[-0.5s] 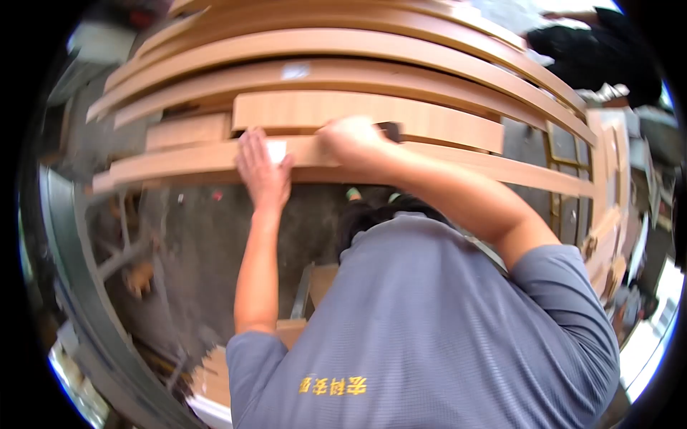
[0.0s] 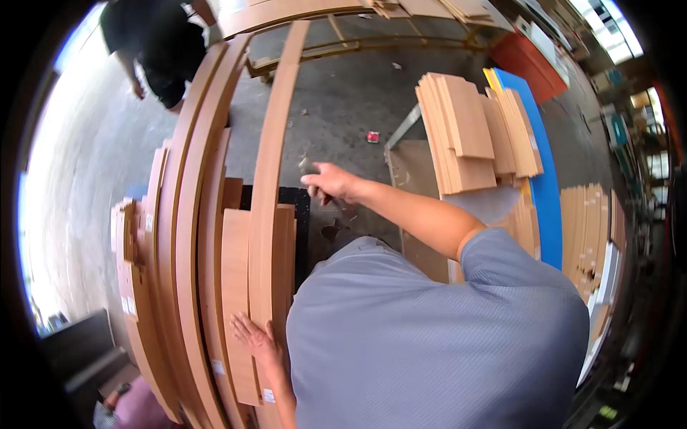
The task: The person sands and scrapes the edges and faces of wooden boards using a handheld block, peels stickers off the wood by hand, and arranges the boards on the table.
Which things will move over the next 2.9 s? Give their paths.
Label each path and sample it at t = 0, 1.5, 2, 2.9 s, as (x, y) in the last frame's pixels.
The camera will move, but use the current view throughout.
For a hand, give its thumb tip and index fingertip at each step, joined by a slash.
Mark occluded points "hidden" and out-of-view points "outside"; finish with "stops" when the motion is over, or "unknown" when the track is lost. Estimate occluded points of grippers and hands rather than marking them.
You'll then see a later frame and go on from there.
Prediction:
dark handheld sanding block: (321, 195) (269, 162) (259, 222) (247, 301)
left hand: (267, 318)/(238, 312) (265, 312)/(237, 317) (254, 307)/(219, 312) (267, 381)/(247, 387)
right hand: (305, 175)/(308, 168) (278, 163)/(256, 161) (268, 215)/(253, 220) (251, 301)/(236, 304)

